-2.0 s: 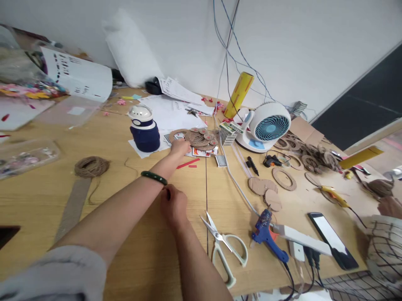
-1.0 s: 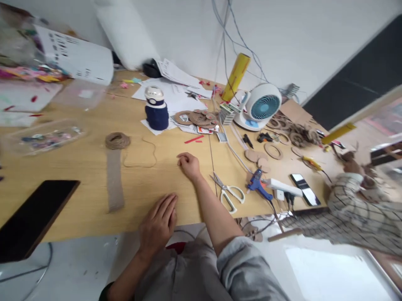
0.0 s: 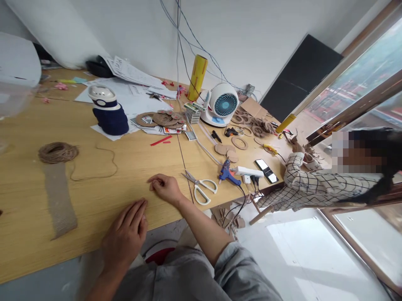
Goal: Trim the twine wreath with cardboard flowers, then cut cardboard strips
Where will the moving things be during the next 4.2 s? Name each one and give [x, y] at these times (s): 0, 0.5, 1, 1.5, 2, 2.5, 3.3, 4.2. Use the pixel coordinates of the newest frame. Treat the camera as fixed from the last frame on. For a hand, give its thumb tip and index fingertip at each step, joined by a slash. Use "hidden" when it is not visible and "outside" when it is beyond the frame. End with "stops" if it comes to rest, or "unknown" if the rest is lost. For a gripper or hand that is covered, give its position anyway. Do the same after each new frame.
white-handled scissors: [199, 185] [199, 185] [199, 185] [199, 185] [195, 182] [191, 163] [185, 168] [185, 168]
burlap ribbon strip: [60, 199] [60, 199] [60, 199] [60, 199] [60, 199] [70, 196] [126, 214] [138, 220]
left hand: [144, 217]/[147, 198] [143, 216]/[149, 198] [144, 213]/[145, 196] [138, 203]/[138, 191] [86, 203]/[83, 191] [58, 226]/[58, 212] [101, 235]/[107, 213] [138, 243]/[138, 217]
right hand: [154, 183]/[147, 183] [154, 181]/[147, 182] [154, 179]/[147, 181] [176, 184]/[170, 183] [197, 188]/[196, 183] [192, 167]/[189, 165] [151, 218]/[144, 200] [163, 230]/[150, 215]

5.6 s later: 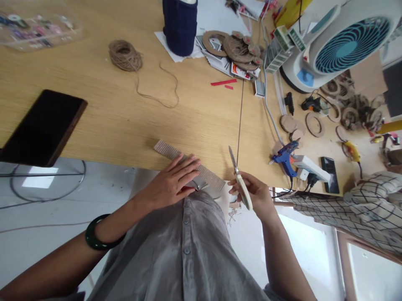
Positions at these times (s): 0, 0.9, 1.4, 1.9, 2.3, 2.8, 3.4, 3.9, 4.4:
white-handled scissors: [240, 179] [244, 214] [230, 218] [220, 220] [215, 217] stops
burlap ribbon strip: [190, 167] [190, 162] [185, 156] stops
left hand: [194, 185]/[202, 172] [217, 190]/[212, 196] [197, 182]/[194, 193] [199, 187]/[195, 195] [202, 189]/[199, 196] stops
right hand: [234, 184]/[234, 174] [234, 222]/[232, 209] [222, 228]/[223, 218] [211, 231]/[212, 221] [204, 226]/[206, 216] [202, 224]/[204, 214] stops

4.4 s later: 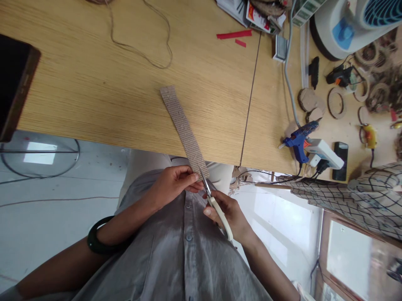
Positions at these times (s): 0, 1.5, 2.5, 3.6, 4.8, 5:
burlap ribbon strip: [184, 132] [184, 138] [185, 144] [184, 150] [185, 153] [187, 156]
left hand: [204, 174]/[202, 180] [200, 172]/[196, 178] [198, 171]/[197, 175] [196, 172]/[194, 176] stops
right hand: [201, 211]/[203, 201] [198, 211]/[202, 204] [196, 211]/[201, 204] [193, 210]/[200, 206] [192, 210]/[199, 205] [193, 207]/[197, 203]

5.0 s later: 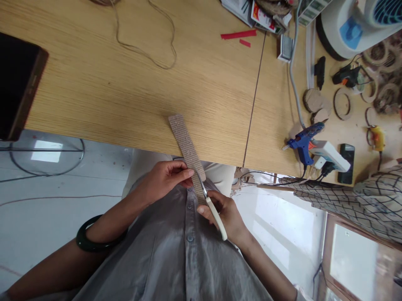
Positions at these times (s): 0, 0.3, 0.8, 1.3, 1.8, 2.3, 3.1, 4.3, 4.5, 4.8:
white-handled scissors: [211, 207] [211, 206] [210, 206] [210, 204] [209, 202] stops
burlap ribbon strip: [189, 156] [188, 156] [188, 159] [188, 158] [191, 161] [190, 160] [191, 166] [191, 168] stops

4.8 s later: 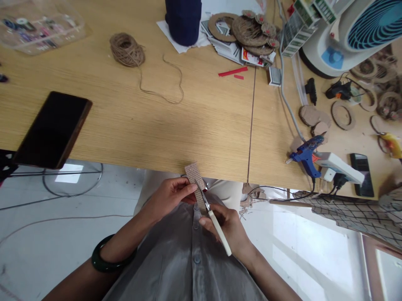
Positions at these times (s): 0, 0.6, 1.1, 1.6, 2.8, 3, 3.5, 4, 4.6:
white-handled scissors: [214, 219] [215, 218] [214, 218] [227, 192] [220, 112] stops
burlap ribbon strip: [198, 187] [200, 190] [201, 195] [208, 165] [204, 118] [204, 118] [204, 116] [206, 119] [204, 120]
left hand: [201, 186]/[201, 188] [203, 187]/[203, 191] [202, 184]/[203, 189] [210, 148]/[207, 158] [208, 78]/[206, 90] [209, 78]/[207, 89] [212, 77]/[210, 88] [210, 77]/[209, 89] [205, 68]/[202, 80]
right hand: [198, 220]/[205, 222] [197, 218]/[203, 219] [198, 219]/[204, 218] [202, 193]/[214, 194] [205, 100]/[212, 120] [205, 100]/[212, 120] [205, 99]/[210, 118] [204, 101]/[211, 119] [202, 102]/[210, 118]

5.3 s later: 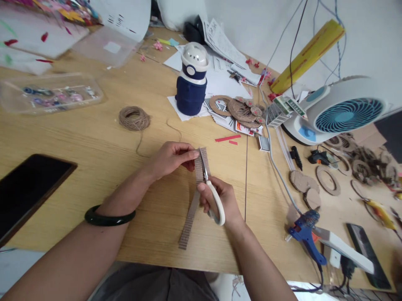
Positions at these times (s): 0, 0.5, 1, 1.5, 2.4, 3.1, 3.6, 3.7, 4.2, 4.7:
white-handled scissors: [212, 190] [210, 191] [213, 189] [212, 189] [211, 189] [262, 182] stops
burlap ribbon strip: [195, 201] [195, 204] [195, 204] [194, 205] [191, 211] [199, 194] [200, 190] [201, 190] [200, 206] [190, 239]
narrow burlap strip offcut: hidden hidden hidden hidden [244, 216] [244, 216] [216, 179] [216, 182] [221, 202] [225, 214]
left hand: [203, 154]/[198, 161] [202, 156]/[197, 162] [200, 158]/[197, 161] [200, 157]/[197, 163] [200, 161]/[197, 167] [190, 154]/[188, 155] [188, 152]/[184, 155] [187, 152]/[184, 155] [189, 167]/[186, 170] [173, 197]/[169, 200]
right hand: [196, 183]/[201, 193] [192, 186]/[201, 195] [195, 185]/[204, 194] [196, 185]/[203, 194] [197, 182]/[203, 194] [263, 186]/[266, 178] [221, 188]/[222, 182] [216, 191]/[217, 185] [226, 198]/[225, 193] [236, 220]/[227, 213]

